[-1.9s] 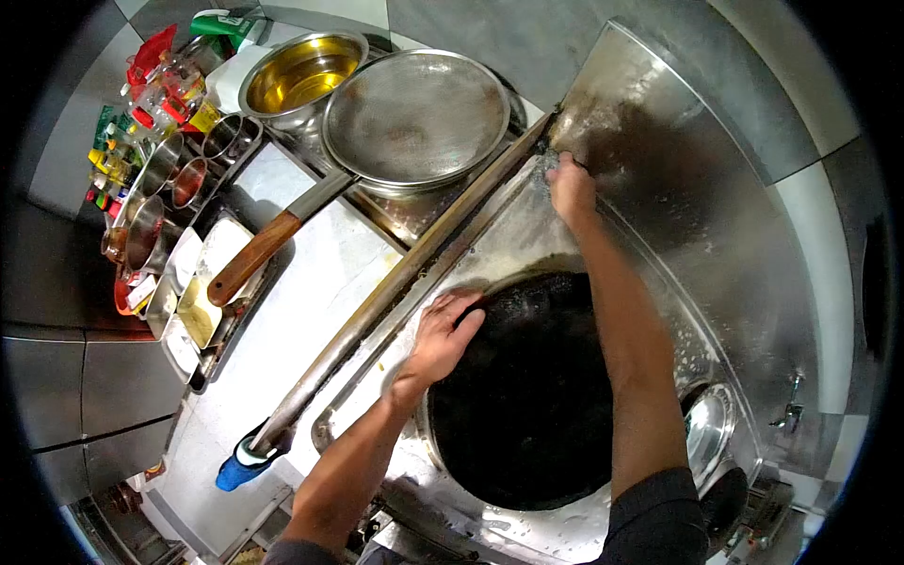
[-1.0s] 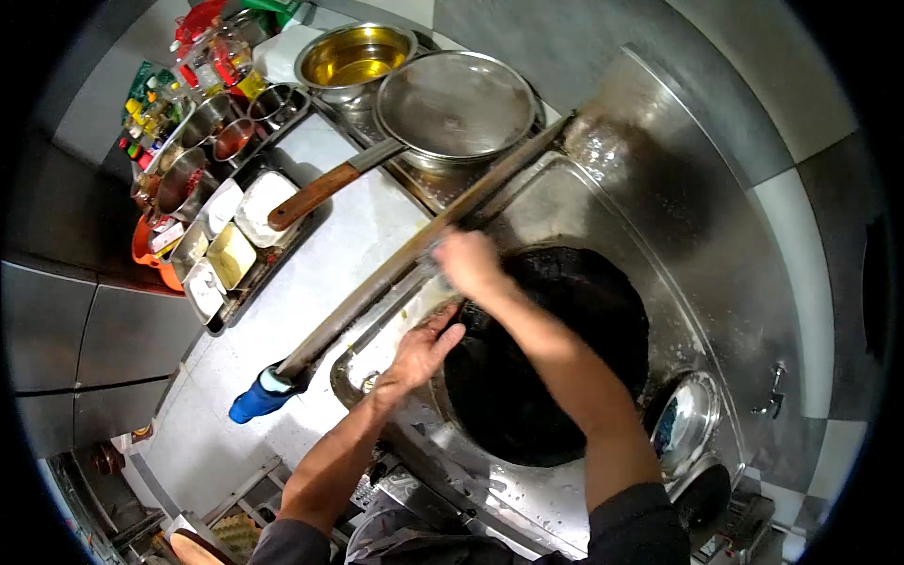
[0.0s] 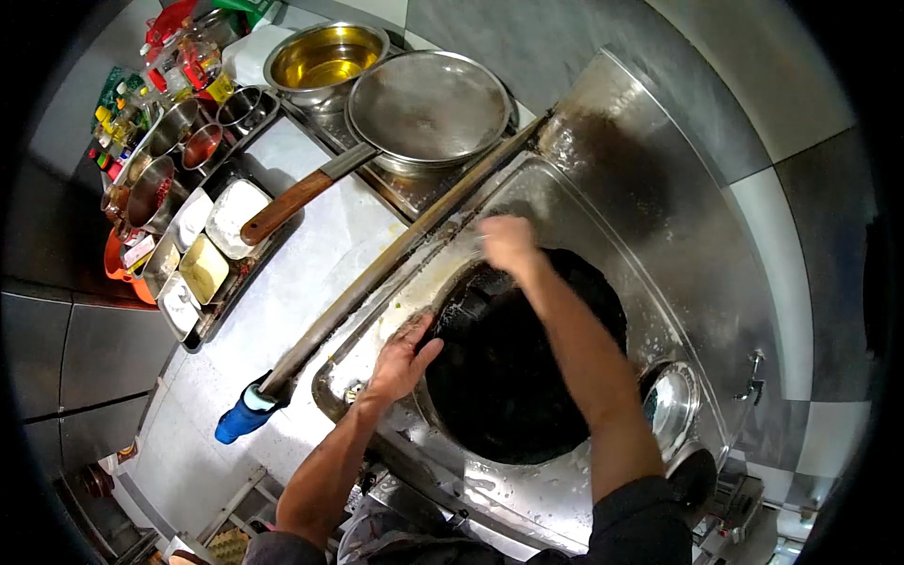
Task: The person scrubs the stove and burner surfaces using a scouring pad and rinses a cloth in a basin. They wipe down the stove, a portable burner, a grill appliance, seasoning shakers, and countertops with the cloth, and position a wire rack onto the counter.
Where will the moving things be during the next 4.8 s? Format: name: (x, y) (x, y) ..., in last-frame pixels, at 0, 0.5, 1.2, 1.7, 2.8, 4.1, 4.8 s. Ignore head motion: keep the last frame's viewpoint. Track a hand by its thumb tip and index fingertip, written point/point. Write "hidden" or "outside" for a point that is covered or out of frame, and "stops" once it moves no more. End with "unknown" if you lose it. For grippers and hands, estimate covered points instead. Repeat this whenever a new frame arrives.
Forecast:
steel wool scouring pad: (480, 240) (424, 278) (539, 234) hidden (590, 235) (420, 316) (508, 234)
left hand: (437, 343)/(429, 314) (436, 343)/(428, 316) (443, 346)/(429, 311) (440, 342)/(430, 307) (447, 325)/(437, 295) (437, 442)/(416, 395) (439, 429)/(417, 380)
right hand: (489, 240)/(485, 238) (436, 266)/(438, 268) (540, 235)/(536, 230) (622, 289)/(622, 292) (593, 225)/(597, 225) (416, 314)/(416, 310) (513, 231)/(521, 234)

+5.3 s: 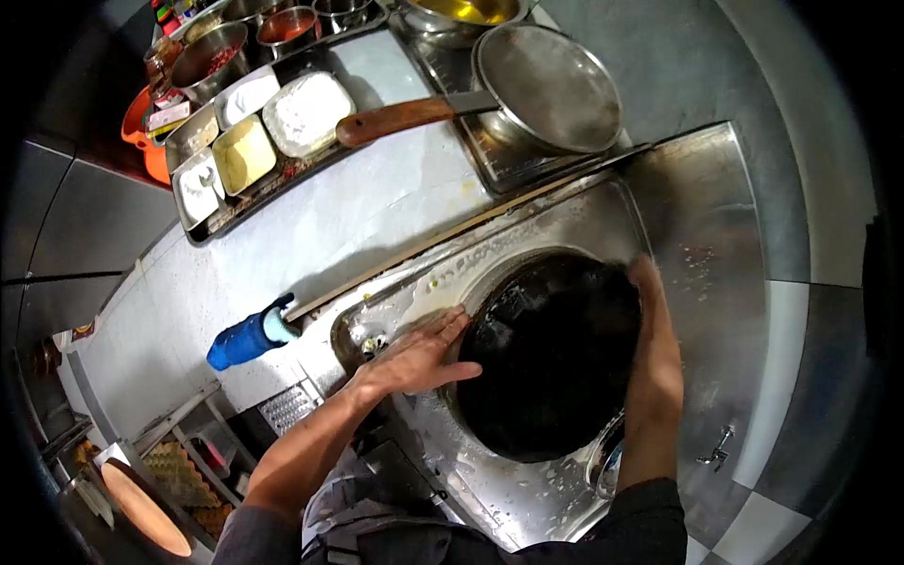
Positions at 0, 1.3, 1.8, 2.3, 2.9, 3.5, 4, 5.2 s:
steel wool scouring pad: hidden hidden hidden (435, 414) (490, 268) (486, 471) (632, 445) (491, 468)
left hand: (477, 373)/(462, 315) (398, 421)/(396, 420) (393, 415)/(402, 402) (389, 420)/(401, 405) (389, 424)/(401, 397) (402, 419)/(397, 410) (436, 447)/(426, 432) (479, 508)/(484, 495)
right hand: (628, 264)/(631, 268) (457, 454)/(460, 445) (466, 462)/(465, 455) (446, 424)/(447, 421) (490, 261)/(492, 257) (491, 486)/(486, 480) (632, 445)/(642, 438) (491, 477)/(491, 471)

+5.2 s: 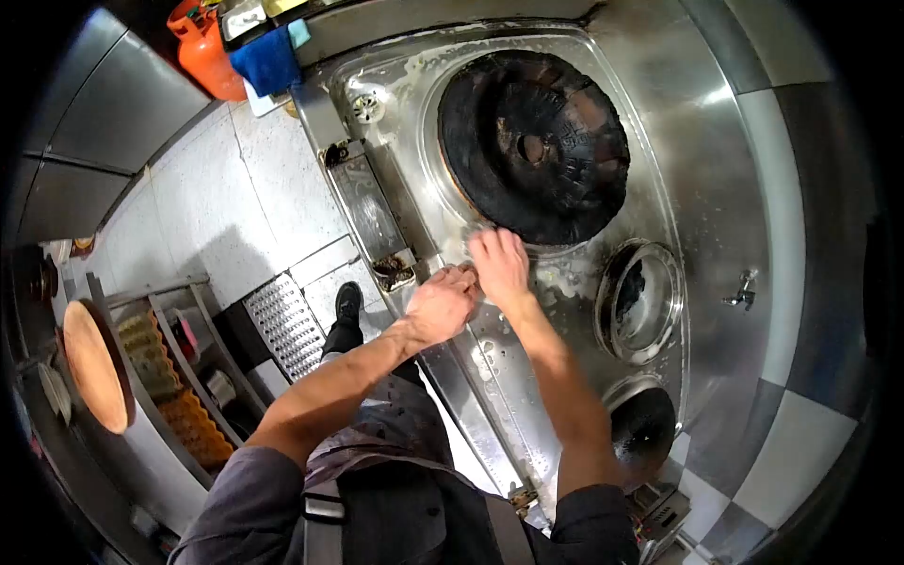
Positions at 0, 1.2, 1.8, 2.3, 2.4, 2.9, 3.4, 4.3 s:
steel wool scouring pad: (477, 237) (406, 165) (410, 132) (535, 265) (521, 268) (523, 265) (522, 257) (624, 192)
left hand: (465, 308)/(471, 291) (468, 306)/(467, 286) (464, 304)/(463, 291) (471, 313)/(468, 306) (474, 310)/(473, 301) (477, 306)/(484, 297) (489, 329)/(501, 283) (511, 330)/(529, 277)
right hand: (479, 253)/(478, 241) (418, 167)/(416, 163) (420, 131)/(423, 127) (539, 272)/(544, 256) (510, 267)/(522, 256) (521, 264)/(529, 267) (522, 261)/(534, 263) (627, 200)/(622, 194)

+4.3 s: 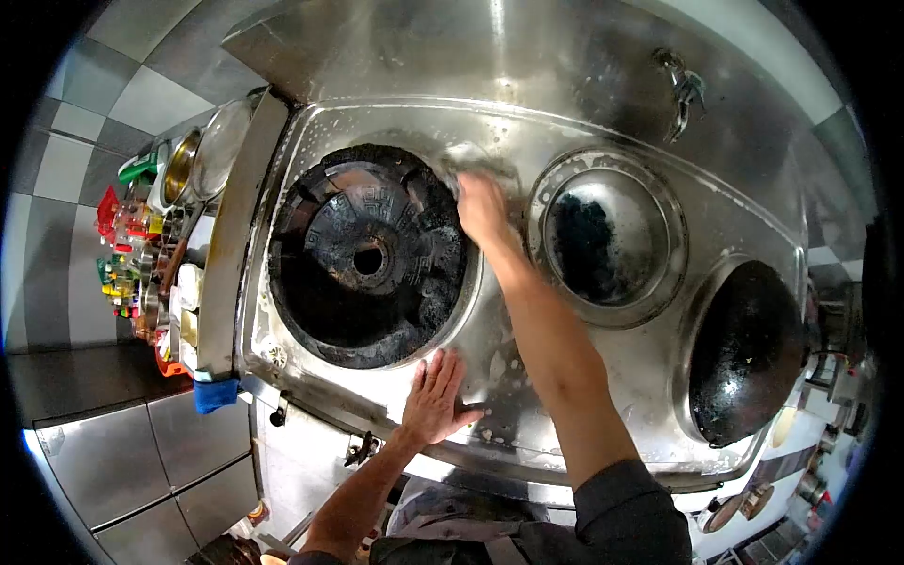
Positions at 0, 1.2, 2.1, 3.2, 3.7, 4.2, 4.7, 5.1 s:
steel wool scouring pad: (458, 182) (475, 216) (471, 175) hidden hidden (247, 388) (247, 402) (261, 405)
left hand: (482, 415)/(458, 360) (479, 413)/(467, 358) (466, 407)/(456, 350) (511, 362)/(515, 338) (432, 400)/(437, 392) (408, 408)/(415, 393) (369, 420)/(376, 413) (417, 413)/(417, 409)
right hand: (468, 186)/(461, 184) (478, 226)/(484, 206) (478, 177)/(471, 168) (267, 221)/(271, 220) (245, 250)/(246, 236) (247, 384)/(243, 380) (246, 397)/(239, 394) (261, 399)/(252, 395)

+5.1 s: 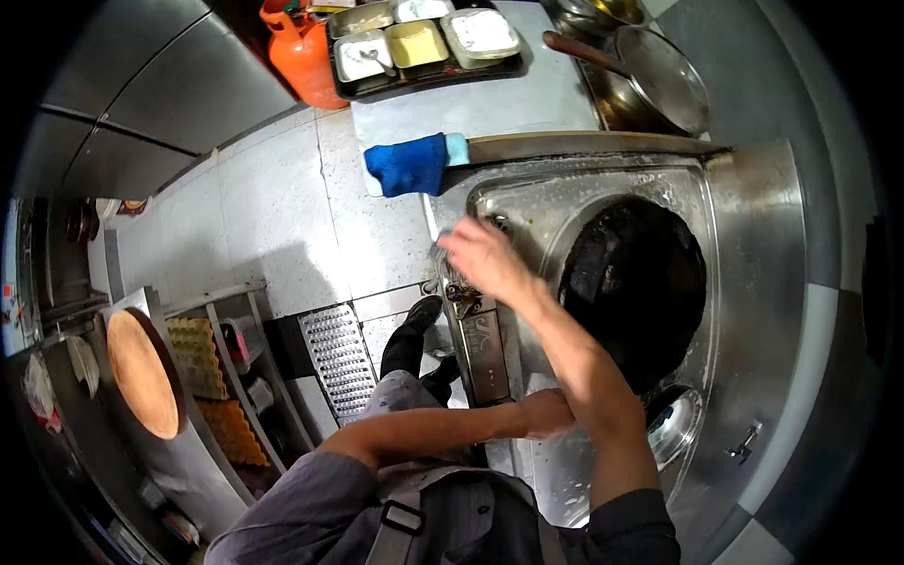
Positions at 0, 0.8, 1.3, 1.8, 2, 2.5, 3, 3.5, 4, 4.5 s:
steel wool scouring pad: (444, 258) (527, 296) (518, 311) (532, 191) (482, 224) (578, 191) (498, 191) (478, 204) (490, 330) (525, 379)
left hand: (560, 425)/(559, 420) (532, 417)/(532, 411) (530, 409)/(530, 402) (516, 395)/(520, 389) (511, 387)/(514, 379) (504, 357)/(507, 352) (502, 330)/(508, 323) (452, 276)/(455, 273) (442, 336)/(442, 325) (448, 386)/(446, 375)
right hand: (455, 255)/(448, 237) (533, 296)/(529, 293) (524, 310)/(520, 302) (539, 192)/(549, 181) (488, 220)/(489, 209) (580, 184)/(583, 189) (508, 178)/(510, 174) (481, 193)/(482, 180) (497, 333)/(498, 321) (536, 378)/(538, 365)

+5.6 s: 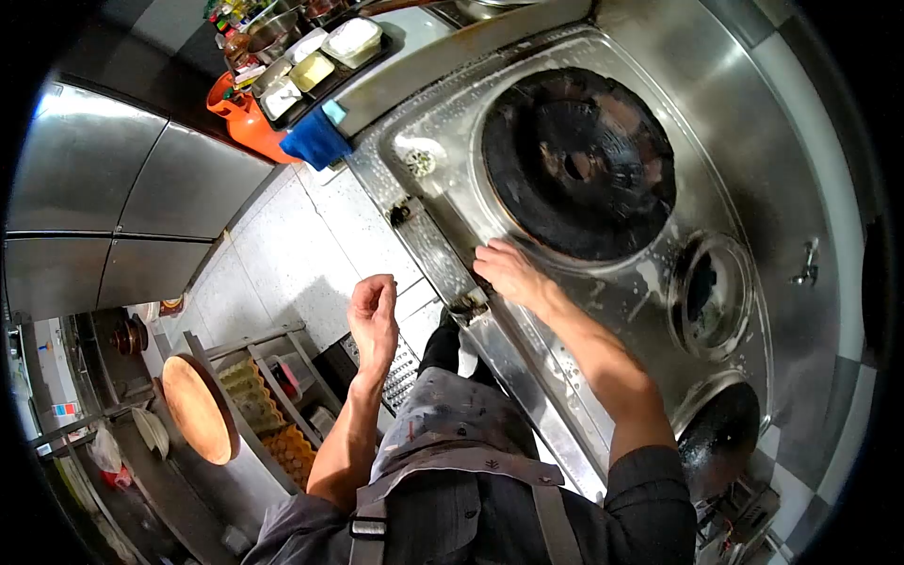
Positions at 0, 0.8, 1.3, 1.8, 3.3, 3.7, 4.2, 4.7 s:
steel wool scouring pad: (482, 270) (424, 147) (497, 222) (642, 349) (699, 389) stops
dark teal cloth: (699, 288) (699, 288) (699, 288) (699, 288) (699, 288) (704, 275) (716, 300) (701, 291)
left hand: (390, 285)/(394, 284) (389, 180)/(388, 181) (451, 188)/(443, 166) (582, 338)/(593, 309) (646, 349)/(645, 342) (610, 343)/(606, 333) (643, 344)/(635, 337) (638, 350)/(632, 329)
right hand: (491, 271)/(484, 275) (446, 181)/(447, 174) (490, 260)/(487, 248) (613, 343)/(616, 336) (685, 352)/(689, 337) (687, 284)/(710, 283) (722, 315)/(734, 298) (701, 293)/(707, 284)

